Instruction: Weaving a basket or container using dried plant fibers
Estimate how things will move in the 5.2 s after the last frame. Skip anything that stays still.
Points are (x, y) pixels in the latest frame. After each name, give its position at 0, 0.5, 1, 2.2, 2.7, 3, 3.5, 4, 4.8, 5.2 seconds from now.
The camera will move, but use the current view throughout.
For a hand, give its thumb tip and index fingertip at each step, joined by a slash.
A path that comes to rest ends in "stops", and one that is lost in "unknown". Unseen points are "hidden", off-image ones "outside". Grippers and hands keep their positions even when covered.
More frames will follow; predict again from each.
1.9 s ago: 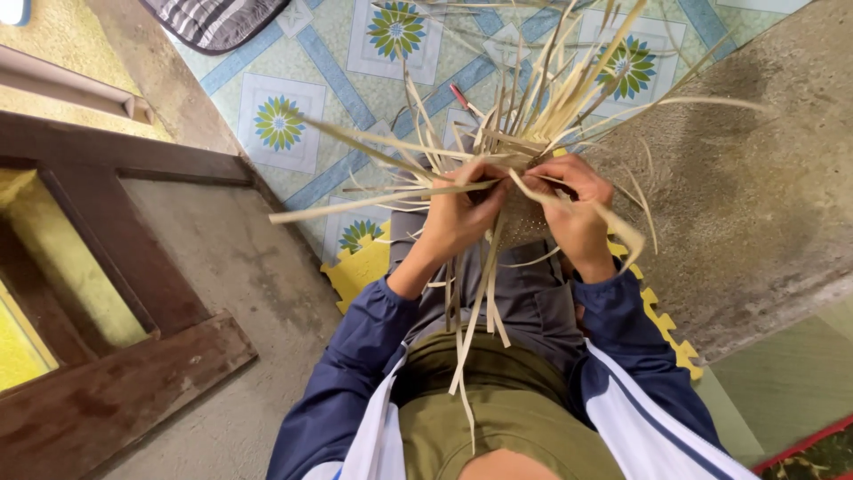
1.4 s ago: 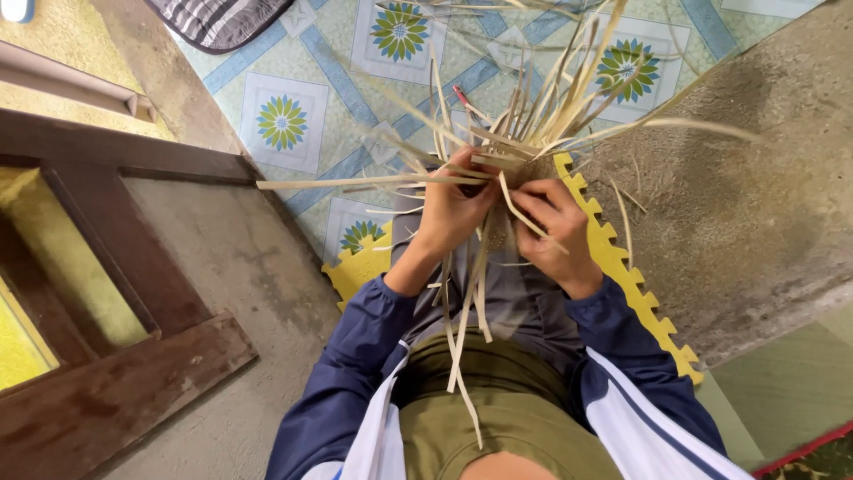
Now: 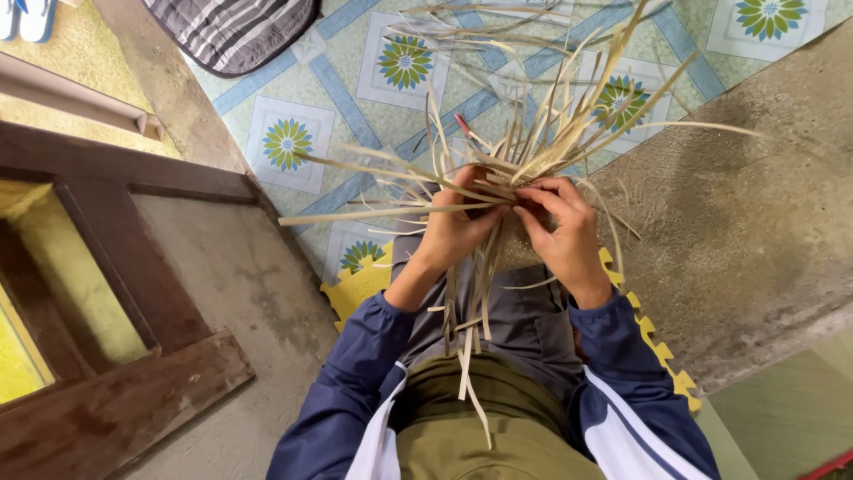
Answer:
left hand: (514, 211)/(500, 179) (514, 201)/(495, 175) (512, 205)/(502, 185) (511, 205)/(507, 177) (510, 200)/(502, 179) (505, 198)/(491, 176) (501, 215)/(495, 179) (501, 207)/(478, 155) (505, 199)/(487, 168) (513, 204)/(489, 166)
right hand: (513, 208)/(516, 195) (516, 206)/(512, 197) (523, 196)/(524, 183) (531, 191)/(528, 190) (523, 209)/(523, 207) (507, 218)/(504, 217) (529, 191)/(529, 195) (530, 188)/(532, 189) (511, 209)/(508, 207) (501, 217)/(499, 217)

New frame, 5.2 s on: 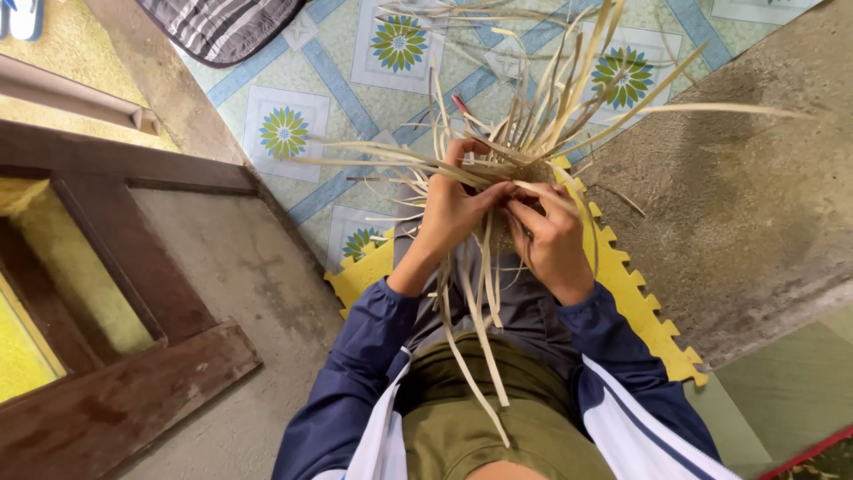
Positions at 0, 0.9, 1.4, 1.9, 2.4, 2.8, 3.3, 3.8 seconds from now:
left hand: (514, 187)/(489, 148) (509, 190)/(506, 146) (452, 175)/(430, 178) (513, 194)/(504, 180) (507, 172)/(501, 166) (510, 183)/(507, 172) (507, 187)/(509, 183) (506, 178)/(497, 190)
right hand: (501, 201)/(499, 200) (509, 193)/(513, 179) (513, 186)/(520, 184) (507, 201)/(512, 186) (502, 207)/(501, 193) (522, 194)/(523, 169) (514, 197)/(518, 175) (522, 180)/(522, 179)

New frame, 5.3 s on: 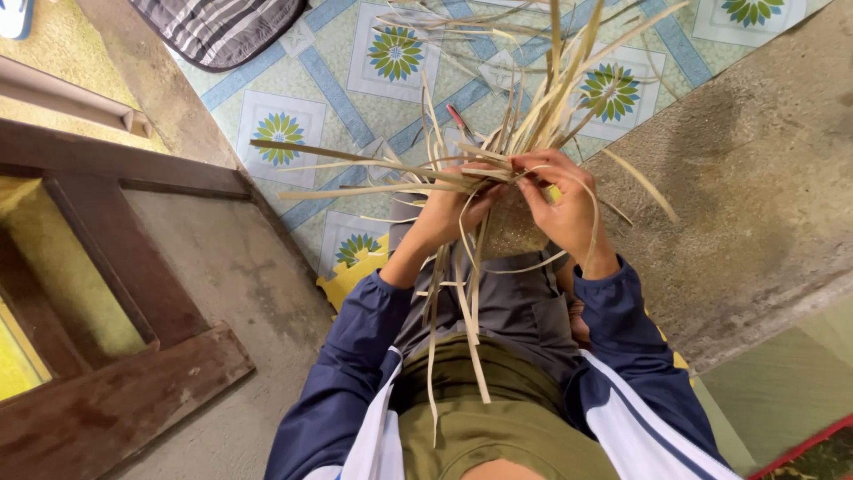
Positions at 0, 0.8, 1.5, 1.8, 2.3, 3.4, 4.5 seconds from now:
partly woven straw basket: (510, 197) (507, 198) (509, 199) (493, 207) (487, 231) (496, 234) (503, 212)
left hand: (510, 193)/(510, 187) (505, 193)/(504, 184) (510, 197)/(508, 186) (487, 192)/(486, 186) (490, 213)/(483, 209) (490, 230)/(487, 219) (502, 202)/(502, 192)
right hand: (519, 180)/(511, 164) (515, 185)/(518, 174) (512, 181)/(515, 180) (502, 187)/(507, 178) (506, 230)/(504, 212) (519, 219)/(505, 199) (512, 194)/(510, 186)

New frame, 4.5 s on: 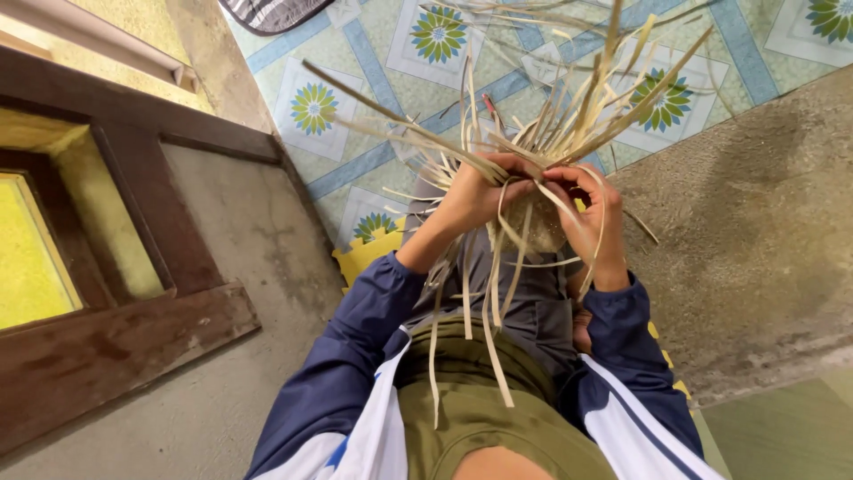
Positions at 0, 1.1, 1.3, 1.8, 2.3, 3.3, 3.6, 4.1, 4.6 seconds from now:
partly woven straw basket: (533, 200) (512, 213) (512, 214) (518, 218) (521, 219) (533, 212) (554, 198) (532, 215) (526, 230)
left hand: (534, 189)/(535, 180) (517, 191)/(518, 183) (517, 193)/(516, 183) (523, 203)/(527, 190) (518, 200)/(519, 192) (509, 199)/(509, 190) (545, 178)/(544, 168) (518, 203)/(517, 193) (520, 212)/(517, 207)
right hand: (545, 183)/(544, 175) (525, 190)/(530, 179) (530, 188)/(537, 176) (545, 185)/(550, 182) (531, 190)/(540, 188) (531, 219)/(572, 185) (573, 216)/(580, 202) (558, 202)/(573, 180) (551, 209)/(564, 186)

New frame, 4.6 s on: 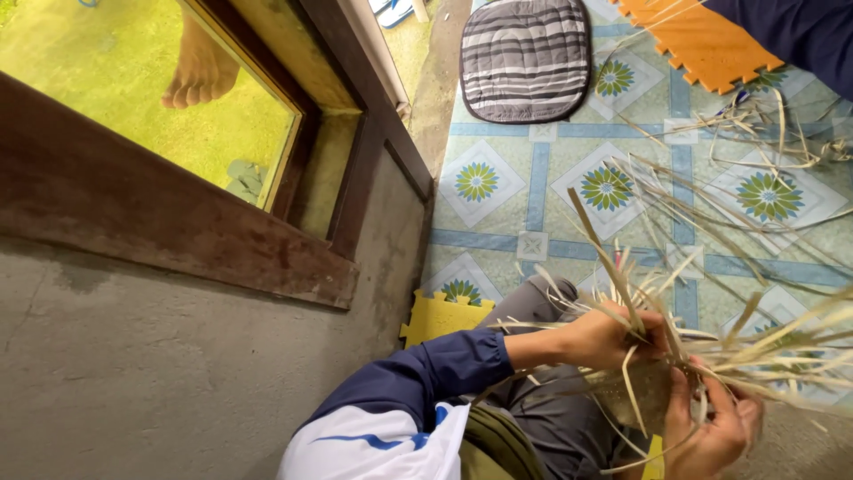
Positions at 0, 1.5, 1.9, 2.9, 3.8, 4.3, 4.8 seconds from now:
partly woven straw basket: (642, 376) (631, 379) (636, 378) (665, 378) (655, 371) stops
left hand: (651, 358)/(653, 351) (641, 357)/(653, 349) (646, 370)/(665, 354) (659, 357)/(673, 340) (657, 362)/(667, 354) (657, 354)/(673, 344) (656, 359)/(668, 335)
right hand: (673, 374)/(698, 363) (828, 424)/(825, 437) (681, 371)/(696, 364) unknown

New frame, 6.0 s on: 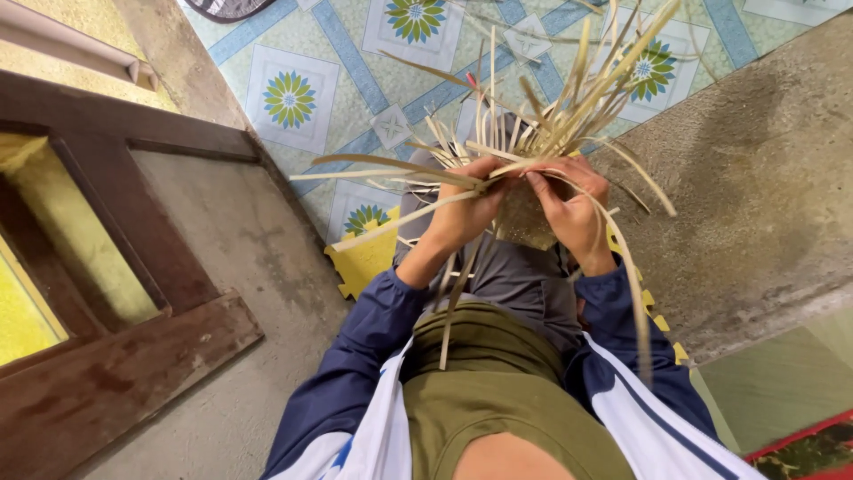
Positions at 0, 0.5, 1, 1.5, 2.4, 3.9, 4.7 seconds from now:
left hand: (512, 183)/(519, 174) (509, 181)/(521, 173) (517, 183)/(521, 169) (513, 185)/(513, 159) (512, 195)/(519, 150) (523, 182)/(549, 147) (519, 181)/(527, 142)
right hand: (528, 172)/(527, 171) (518, 184)/(518, 184) (518, 186)/(522, 180) (545, 168)/(550, 166) (525, 194)/(534, 180) (533, 182)/(569, 140) (542, 202)/(572, 160)

